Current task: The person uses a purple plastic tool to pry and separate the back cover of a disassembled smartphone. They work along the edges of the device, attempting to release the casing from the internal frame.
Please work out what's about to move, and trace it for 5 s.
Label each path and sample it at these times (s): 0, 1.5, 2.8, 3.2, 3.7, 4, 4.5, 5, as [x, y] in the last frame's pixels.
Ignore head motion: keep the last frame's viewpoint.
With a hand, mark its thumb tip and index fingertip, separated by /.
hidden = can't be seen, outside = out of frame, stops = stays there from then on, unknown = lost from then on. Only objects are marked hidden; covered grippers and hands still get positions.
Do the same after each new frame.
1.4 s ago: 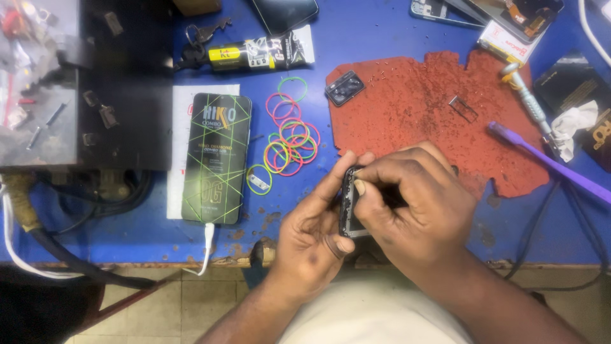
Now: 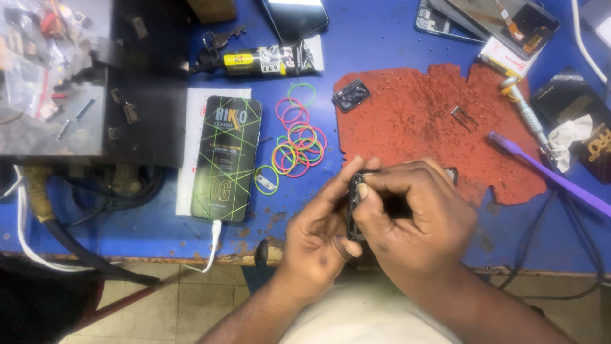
disassembled smartphone frame, black and silver: [359, 210] [375, 209] [362, 200] [358, 203] [357, 202] [357, 201] [357, 200] [372, 184]
left hand: [357, 248]/[357, 162] [359, 253]/[351, 167] [338, 223]/[347, 151] [339, 223]/[346, 151] [337, 224]/[345, 152] [339, 226]/[347, 150] [341, 227]/[349, 151] [342, 222]/[350, 146]
right hand: [366, 190]/[377, 185] [395, 183]/[410, 184] [368, 166]/[368, 155] [366, 175]/[367, 164] [363, 173]/[365, 160] [360, 184]/[363, 171] [362, 187]/[364, 176] [356, 207]/[360, 194]

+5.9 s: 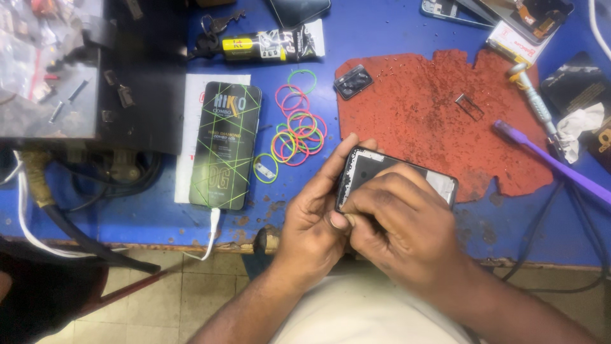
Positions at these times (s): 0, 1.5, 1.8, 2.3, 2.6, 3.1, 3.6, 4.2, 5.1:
disassembled smartphone frame, black and silver: [382, 174] [353, 247] [353, 245] [344, 246] [342, 244] [340, 246] [342, 244] [347, 247] [347, 234]
left hand: [345, 216]/[352, 140] [303, 167]/[361, 139] [303, 165]/[364, 140] [305, 157]/[369, 142] [304, 154]/[370, 142] [306, 154]/[372, 143] [309, 157]/[370, 146] [313, 166]/[361, 153] [295, 161]/[354, 139]
right hand: [348, 215]/[352, 204] [339, 184]/[338, 170] [342, 185]/[342, 171] [341, 201]/[340, 187] [339, 198]/[341, 188] [339, 201]/[341, 187] [340, 195]/[341, 181] [343, 179]/[344, 170] [452, 159]/[457, 152]

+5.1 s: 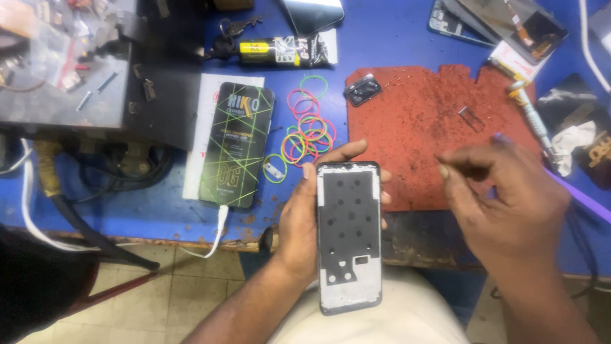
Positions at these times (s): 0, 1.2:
disassembled smartphone frame, black and silver: [349, 237] [345, 180]
purple plastic toothbrush: [563, 183] [369, 177]
left hand: [302, 163]/[359, 145] [267, 176]/[313, 81]
right hand: [452, 168]/[457, 161] [369, 187]/[367, 167]

